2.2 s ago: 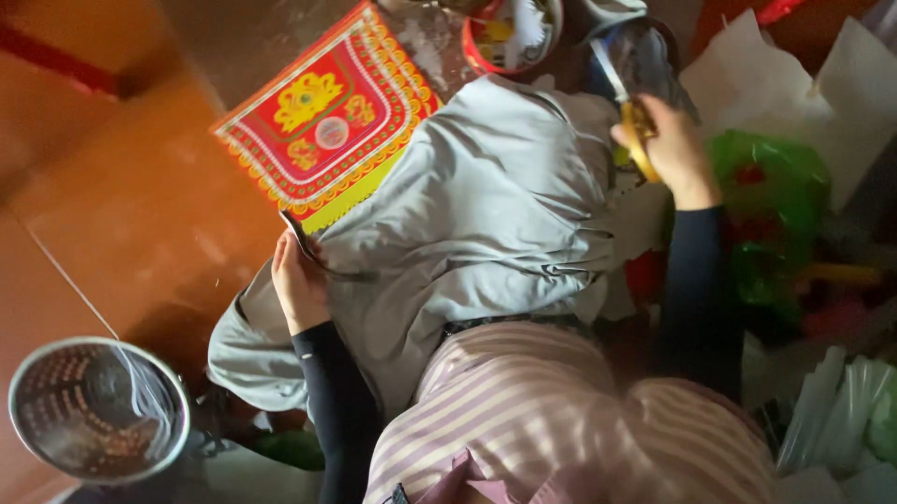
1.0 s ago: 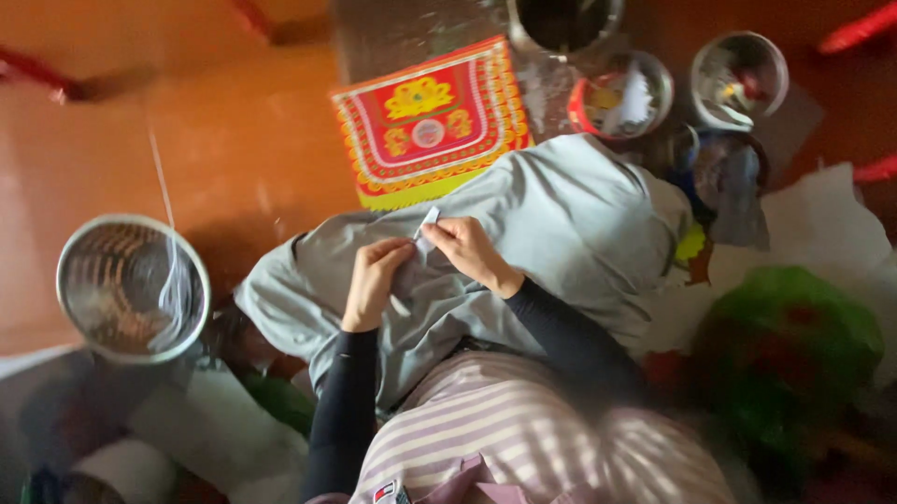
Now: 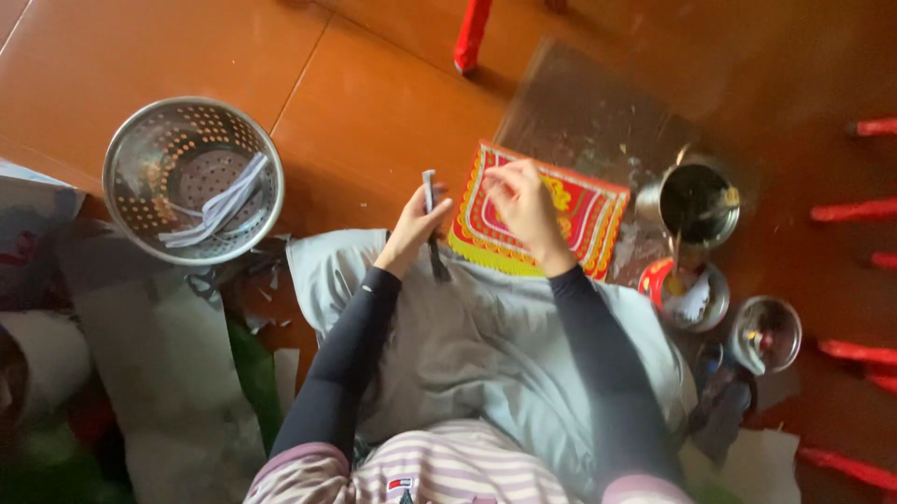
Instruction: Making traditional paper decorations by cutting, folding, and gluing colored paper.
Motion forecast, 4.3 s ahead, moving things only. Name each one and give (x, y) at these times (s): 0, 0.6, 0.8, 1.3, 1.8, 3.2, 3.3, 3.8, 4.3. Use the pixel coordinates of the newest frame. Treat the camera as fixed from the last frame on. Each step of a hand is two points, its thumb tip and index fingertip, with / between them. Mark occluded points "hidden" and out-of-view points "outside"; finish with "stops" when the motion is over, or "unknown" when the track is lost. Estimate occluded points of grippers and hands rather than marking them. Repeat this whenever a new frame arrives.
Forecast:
grey paper cutout: (429, 199) (432, 179) (430, 179) (424, 180) (425, 187) (465, 248) (478, 243) (505, 247) (494, 245)
dark folded paper strip: (436, 258) (432, 232) (430, 235) (433, 238) (443, 236) (463, 244) (482, 257) (390, 191) (311, 193)
red paper horse: (474, 31) outside outside (584, 68) (634, 129) (565, 172) stops
left hand: (450, 204)/(448, 194) (439, 175)/(441, 179) (438, 173)/(438, 180) (435, 181)/(432, 183) (431, 189)/(435, 190) (462, 244)/(472, 232) (474, 258)/(472, 240) (369, 219)/(373, 200) (426, 197)/(424, 179)
right hand: (484, 183)/(486, 175) outside outside (577, 152)/(582, 129) (626, 223)/(639, 202) (481, 282)/(484, 276) (480, 281)/(483, 278) (499, 276)/(510, 276) (502, 268)/(504, 248)

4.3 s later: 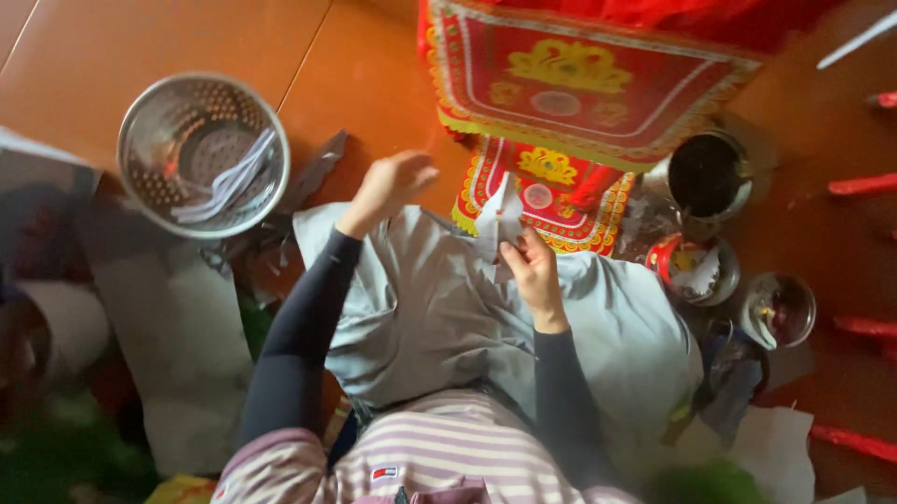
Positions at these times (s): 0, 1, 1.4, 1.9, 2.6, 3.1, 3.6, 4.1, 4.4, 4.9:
grey paper cutout: (500, 221) (561, 132) (571, 108) (587, 110) stops
red paper horse: (589, 63) (589, 63) (589, 63) (606, 63) (574, 80) (544, 72) stops
left hand: (425, 172)/(423, 154) (577, 67)/(575, 34) (499, 171)/(493, 163) (491, 160)/(500, 148) (466, 161)/(467, 152) (519, 355)/(516, 355) (512, 303)/(514, 307) (518, 311)/(520, 314) (506, 296)/(509, 300) (511, 293)/(514, 296)
right hand: (507, 243)/(508, 223) (565, 178)/(584, 168) (580, 177)/(594, 171) (574, 158)/(568, 142) (600, 265)/(602, 259) (753, 385)/(746, 384) (680, 454)/(677, 454) (663, 448)/(648, 458) (630, 441)/(648, 454) (660, 465)/(657, 466)

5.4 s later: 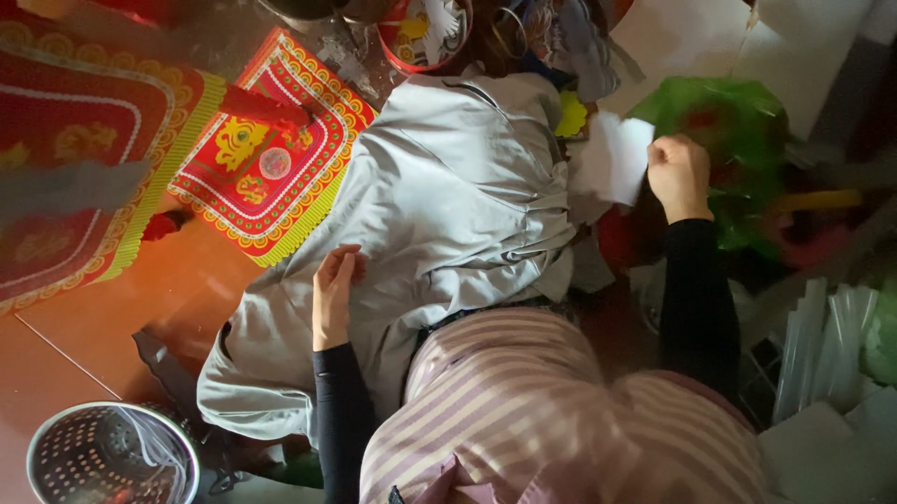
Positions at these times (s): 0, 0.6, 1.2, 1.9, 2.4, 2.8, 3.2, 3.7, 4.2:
pink and green printed paper ornament: (614, 158) (472, 148) (450, 141) (303, 171) (297, 178) (304, 173) (293, 174) (292, 175) (301, 171)
white-backed paper cutout sheets: (605, 175) (526, 120) (555, 131) hidden hidden hidden hidden hidden hidden
thin glue brush: hidden hidden hidden outside (353, 26) (418, 82) (301, 162) (307, 150) (351, 231)
left hand: (349, 255)/(359, 248) (476, 240)/(443, 172) (482, 215)/(437, 169) (312, 200)/(311, 189) (310, 201)/(306, 188) (314, 198)/(312, 187) (308, 199)/(308, 189) stops
right hand: (650, 148)/(652, 151) (486, 157)/(485, 142) (453, 170)/(463, 125) (371, 4)/outside (371, 66)/(362, 58) (443, 118)/(428, 121) (349, 183)/(327, 172) (342, 173)/(319, 158) (384, 243)/(372, 232)

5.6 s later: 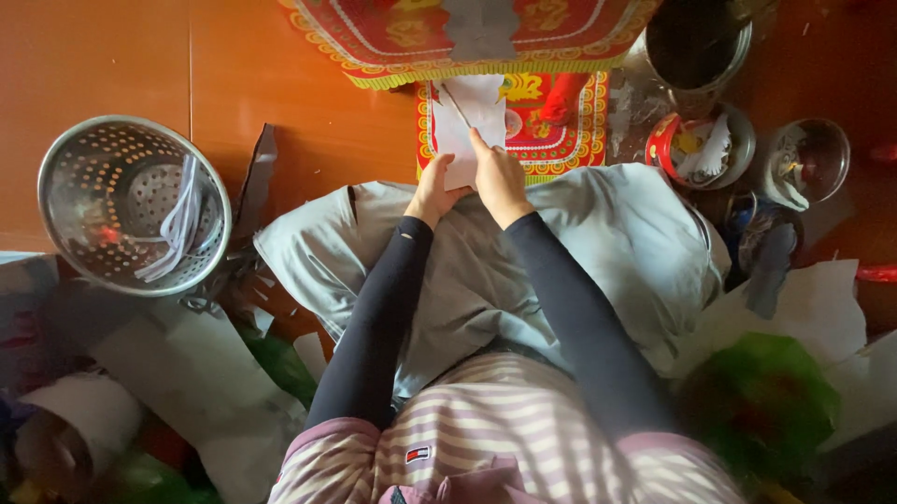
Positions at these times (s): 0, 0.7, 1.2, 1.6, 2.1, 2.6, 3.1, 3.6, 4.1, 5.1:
pink and green printed paper ornament: (469, 126) (497, 126) (499, 119) (499, 126) (503, 125) (500, 125) (496, 124) (478, 101) outside outside
thin glue brush: (457, 109) (499, 106) (493, 155) (538, 121) (491, 206) (558, 149) (645, 73) stops
left hand: (449, 153)/(459, 151) (466, 161)/(469, 153) (468, 162)/(473, 155) (466, 163)/(468, 154) (468, 160)/(476, 160) (465, 160)/(467, 145) (462, 164)/(473, 147) (426, 132)/(409, 92) outside outside
right hand: (488, 157)/(477, 126) (523, 158)/(514, 127) (526, 194)/(508, 172) (532, 166)/(542, 130) (516, 253)/(506, 228) (650, 216)/(648, 193) (546, 178)/(543, 137) (513, 133)/(512, 115) outside unknown

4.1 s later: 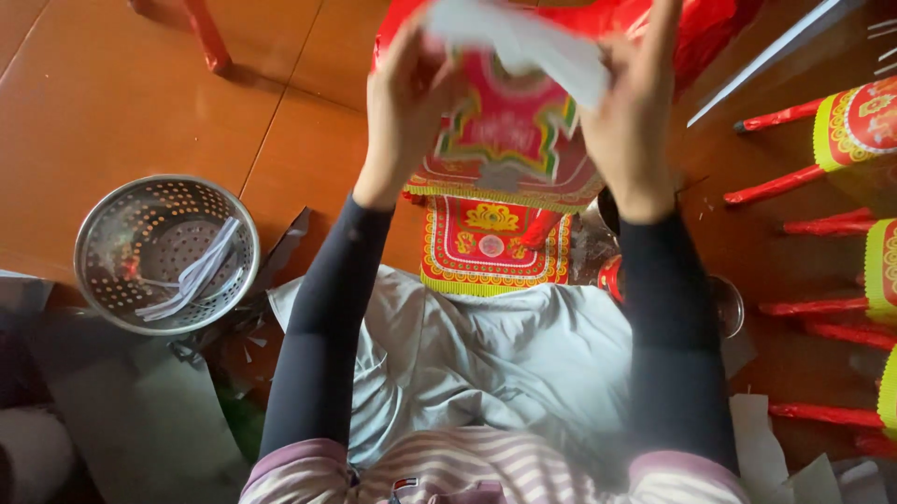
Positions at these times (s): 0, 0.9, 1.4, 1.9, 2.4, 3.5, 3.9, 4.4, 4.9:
pink and green printed paper ornament: (512, 84) (498, 29) (507, 32) (490, 39) (514, 55) (497, 98) stops
left hand: (460, 74)/(446, 21) (459, 31)/outside (466, 46)/outside (474, 57)/(476, 6) (489, 124)/(483, 20) (374, 117)/(369, 107) (374, 100)/(368, 97) (377, 97)/(372, 90) (344, 61)/(340, 56)

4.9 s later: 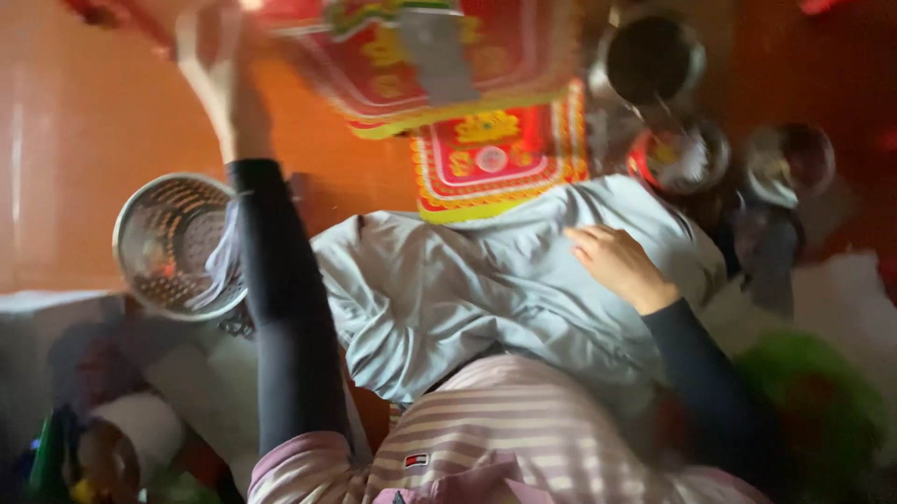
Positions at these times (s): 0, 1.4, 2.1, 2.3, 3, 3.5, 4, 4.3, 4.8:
green plastic bag: (799, 399) (799, 399) (763, 355) (758, 351) (733, 359) (742, 372) (755, 389) (760, 384) (728, 344)
left hand: (230, 10)/(225, 6) (402, 193)/(404, 199) (410, 202)/(403, 202) (407, 209)/(400, 210) (408, 213)/(403, 214) (412, 211)/(405, 214) stops
right hand: (571, 251)/(569, 237) (718, 262)/(720, 268) (748, 327)/(746, 330) (745, 307)/(775, 306) (730, 375)/(737, 373) (701, 275)/(708, 272) (699, 324)/(703, 323) (696, 317)/(687, 318) (768, 323)/(767, 330)

